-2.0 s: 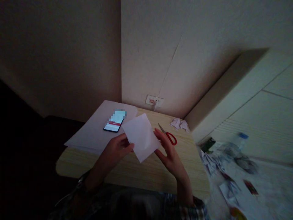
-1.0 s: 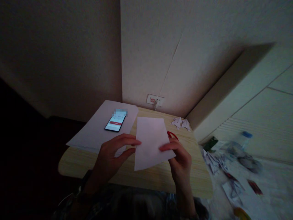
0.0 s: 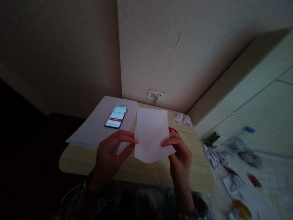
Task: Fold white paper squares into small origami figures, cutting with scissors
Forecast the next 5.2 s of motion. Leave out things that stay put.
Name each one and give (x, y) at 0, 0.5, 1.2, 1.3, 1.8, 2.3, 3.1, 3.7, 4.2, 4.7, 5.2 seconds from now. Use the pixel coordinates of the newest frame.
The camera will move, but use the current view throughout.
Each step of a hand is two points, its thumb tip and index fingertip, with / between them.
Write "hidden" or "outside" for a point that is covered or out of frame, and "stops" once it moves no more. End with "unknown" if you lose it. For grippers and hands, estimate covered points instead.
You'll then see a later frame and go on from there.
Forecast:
white paper sheet: (152, 136) (152, 132) (147, 141) (148, 145) (145, 148) (141, 145) (144, 151) (140, 151) (141, 150) (140, 148) (141, 152)
left hand: (133, 143)/(137, 145) (135, 146)/(135, 145) (131, 141)/(130, 143) (134, 145)/(134, 146) (136, 140)/(135, 136) (133, 137)/(137, 140) (134, 141)/(131, 126) (144, 148)/(136, 135) (145, 150)/(140, 138) (143, 149)/(140, 140) (146, 146)/(144, 140)
right hand: (163, 145)/(162, 147) (165, 145)/(165, 147) (166, 136)/(172, 121) (156, 136)/(161, 122) (151, 140)/(155, 144) (144, 142)/(146, 142) (156, 135)/(158, 140) (154, 136)/(156, 134) (154, 138)/(156, 139) (154, 141)/(156, 141) (155, 142)/(153, 142)

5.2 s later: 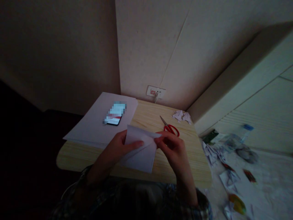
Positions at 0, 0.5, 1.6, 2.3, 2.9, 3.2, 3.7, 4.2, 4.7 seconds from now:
white paper sheet: (140, 149) (142, 153) (146, 154) (144, 156) (144, 156) (145, 156) (142, 155) (143, 155) (144, 151)
left hand: (145, 143)/(143, 137) (139, 137)/(142, 137) (145, 139)/(148, 151) (148, 141)/(147, 143) (148, 140)/(145, 142) (148, 140)/(144, 144) (148, 138)/(142, 145) (148, 139)/(145, 143) (147, 139)/(145, 142)
right hand: (155, 139)/(152, 139) (159, 139)/(155, 139) (154, 144)/(157, 151) (151, 145)/(154, 154) (149, 144)/(151, 154) (150, 144)/(151, 153) (148, 146)/(150, 155) (151, 141)/(150, 149) (152, 140)/(152, 147)

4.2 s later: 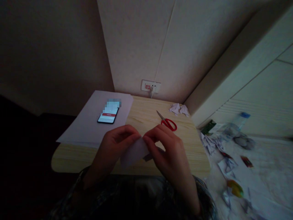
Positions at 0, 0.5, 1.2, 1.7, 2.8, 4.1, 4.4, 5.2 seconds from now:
white paper sheet: (136, 152) (137, 148) (137, 150) (147, 144) (145, 136) (131, 128) (134, 136) (138, 144)
left hand: (141, 135)/(138, 139) (140, 135)/(138, 139) (138, 137)/(139, 141) (137, 138)/(137, 142) (136, 134)/(131, 138) (137, 137)/(133, 133) (139, 145)/(138, 140) (140, 152)/(138, 153)
right hand: (143, 138)/(143, 145) (145, 136)/(146, 144) (144, 137)/(144, 141) (157, 133)/(158, 139) (164, 127)/(164, 133) (138, 140)/(137, 147) (143, 137)/(149, 144) (152, 132)/(152, 142)

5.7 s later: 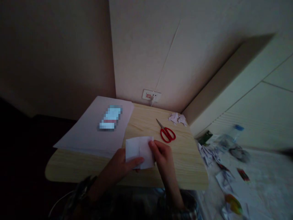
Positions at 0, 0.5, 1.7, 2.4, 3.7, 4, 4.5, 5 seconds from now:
white paper sheet: (140, 152) (139, 152) (134, 138) (136, 137) (133, 135) (132, 135) (134, 139) (138, 145)
left hand: (144, 159)/(141, 160) (142, 157)/(139, 160) (136, 142)/(135, 150) (139, 146)/(133, 155) (134, 142)/(129, 155) (133, 142)/(128, 155) (134, 146)/(130, 156) unknown
right hand: (149, 142)/(152, 155) (152, 139)/(152, 149) (144, 140)/(143, 152) (140, 142)/(143, 149) (137, 146)/(145, 130) (140, 144)/(149, 129) (143, 143)/(144, 136) (150, 139)/(150, 150)

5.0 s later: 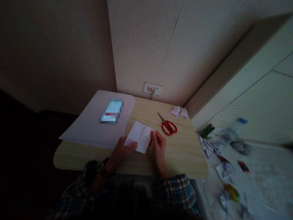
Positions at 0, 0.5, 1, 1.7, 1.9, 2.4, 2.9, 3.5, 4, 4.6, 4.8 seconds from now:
white paper sheet: (139, 137) (139, 136) (141, 137) (144, 134) (145, 134) (145, 131) (141, 130) (140, 131) (139, 130) stops
right hand: (152, 131)/(151, 142) (154, 132)/(151, 144) (154, 131)/(151, 145) (150, 131)/(151, 127) (149, 132)/(151, 127) (141, 135)/(153, 123) (146, 135)/(148, 127) (150, 133)/(151, 140) (150, 133)/(150, 138) (153, 134)/(152, 136) (155, 135)/(154, 137)

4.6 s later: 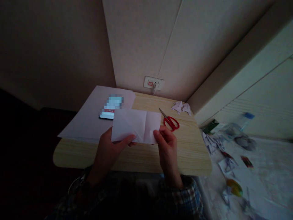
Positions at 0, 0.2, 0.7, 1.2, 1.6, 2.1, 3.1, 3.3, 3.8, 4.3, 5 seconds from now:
white paper sheet: (136, 126) (137, 128) (140, 129) (140, 128) (137, 141) (135, 144) (128, 140) (130, 141) (132, 143) (136, 147) (149, 135)
left hand: (134, 135)/(127, 134) (136, 138)/(128, 136) (129, 131)/(129, 127) (130, 132)/(127, 125) (135, 138)/(127, 117) (132, 134)/(127, 125) (124, 128)/(114, 122) (125, 129)/(117, 127) (127, 131)/(118, 124) (137, 139)/(126, 122) (143, 150)/(139, 146)
right hand: (154, 131)/(153, 133) (156, 132)/(155, 134) (160, 130)/(160, 128) (154, 130)/(153, 137) (151, 132)/(152, 137) (155, 133)/(159, 135) (144, 142)/(146, 140) (146, 140)/(148, 142) (148, 137)/(152, 142) (151, 135)/(158, 131) (166, 132)/(173, 129)

